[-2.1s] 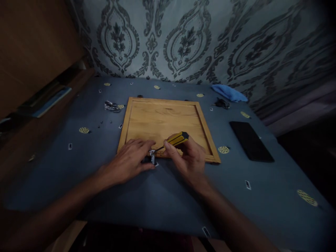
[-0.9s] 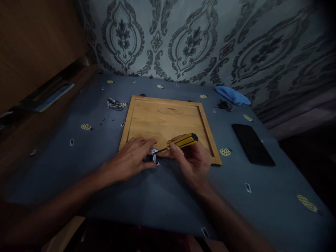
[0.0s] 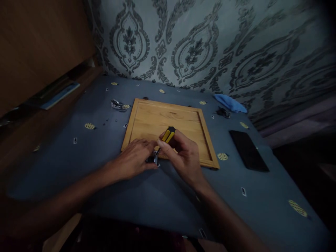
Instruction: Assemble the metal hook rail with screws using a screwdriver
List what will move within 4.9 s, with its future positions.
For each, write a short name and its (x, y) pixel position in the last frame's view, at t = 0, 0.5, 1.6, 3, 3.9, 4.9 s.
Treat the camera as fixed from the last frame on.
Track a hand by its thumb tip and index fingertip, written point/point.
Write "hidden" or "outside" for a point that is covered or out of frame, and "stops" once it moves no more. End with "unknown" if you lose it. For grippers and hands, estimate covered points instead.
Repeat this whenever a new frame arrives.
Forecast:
yellow and black screwdriver: (165, 139) (171, 143) stops
right hand: (158, 140)/(164, 148) (162, 144)/(160, 140) (159, 145)/(164, 149) (166, 143)/(164, 140) (164, 143)/(164, 134) (163, 144)/(163, 136)

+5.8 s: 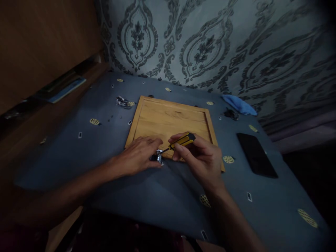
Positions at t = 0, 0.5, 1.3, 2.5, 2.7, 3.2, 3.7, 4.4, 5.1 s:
right hand: (172, 143)/(170, 143) (167, 144)/(175, 146) (167, 145)/(176, 151) (174, 145)/(172, 144) (178, 145)/(176, 124) (173, 142)/(173, 137) (169, 142)/(170, 145) (167, 142)/(170, 143) (171, 142)/(164, 139)

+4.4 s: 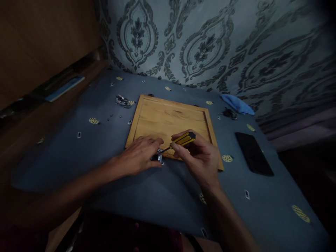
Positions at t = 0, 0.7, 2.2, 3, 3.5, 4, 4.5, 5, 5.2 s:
yellow and black screwdriver: (178, 142) (181, 142) (180, 142) (181, 138) (183, 137) (183, 138) (184, 137) (184, 135) (189, 136)
left hand: (160, 165)/(162, 148) (159, 164)/(162, 147) (184, 145)/(189, 129) (188, 140)/(194, 134) (189, 140)/(196, 134) (190, 141)/(197, 135) (191, 140)/(197, 135) (204, 124)/(194, 133) (221, 122)/(194, 135)
right hand: (169, 142)/(171, 143) (172, 142)/(165, 139) (165, 146)/(166, 157) (177, 159)/(164, 155) (171, 165)/(158, 157) (168, 165)/(156, 158) (167, 165)/(157, 158) (165, 163)/(156, 159) (164, 164)/(155, 158)

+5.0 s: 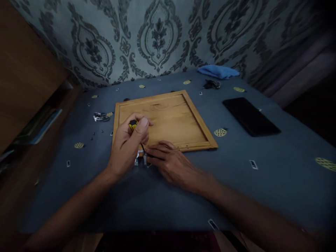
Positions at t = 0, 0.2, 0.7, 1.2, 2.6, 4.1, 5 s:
yellow and black screwdriver: (137, 134) (136, 135) (131, 135) (137, 138) (137, 138) (124, 143) (134, 144)
left hand: (148, 116)/(150, 127) (154, 110)/(148, 129) (150, 98)/(141, 127) (161, 107)/(147, 131) (157, 108)/(149, 132) (150, 107)/(142, 134) (160, 117)/(152, 139)

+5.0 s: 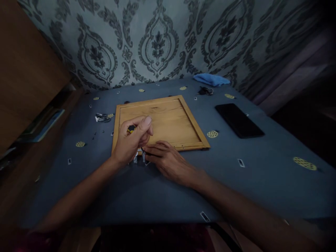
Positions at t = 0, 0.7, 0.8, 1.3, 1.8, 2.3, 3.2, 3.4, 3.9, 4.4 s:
yellow and black screwdriver: (136, 139) (140, 140) (144, 136) (144, 138) (144, 139) (140, 138) (144, 139) (145, 139) (146, 139) (141, 139)
left hand: (159, 116)/(151, 135) (158, 113)/(151, 126) (147, 110)/(151, 124) unknown
right hand: (153, 160)/(142, 160) (150, 165)/(142, 162) (151, 163)/(144, 162) (149, 163)/(149, 164) (152, 163)/(144, 159) stops

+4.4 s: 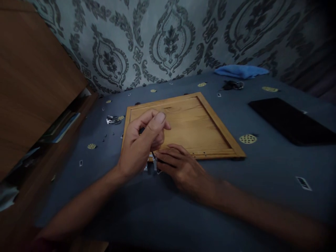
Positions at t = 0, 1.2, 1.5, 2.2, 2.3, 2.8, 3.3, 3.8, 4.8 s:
yellow and black screwdriver: (149, 144) (154, 143) (159, 142) (164, 140) (163, 141) (162, 142) stops
left hand: (172, 109)/(166, 131) (177, 109)/(166, 129) (181, 108)/(168, 132) (182, 100)/(172, 136) (183, 102)/(173, 136) (186, 108)/(171, 136) (187, 110)/(174, 127) (191, 122)/(175, 135) (186, 115)/(169, 139)

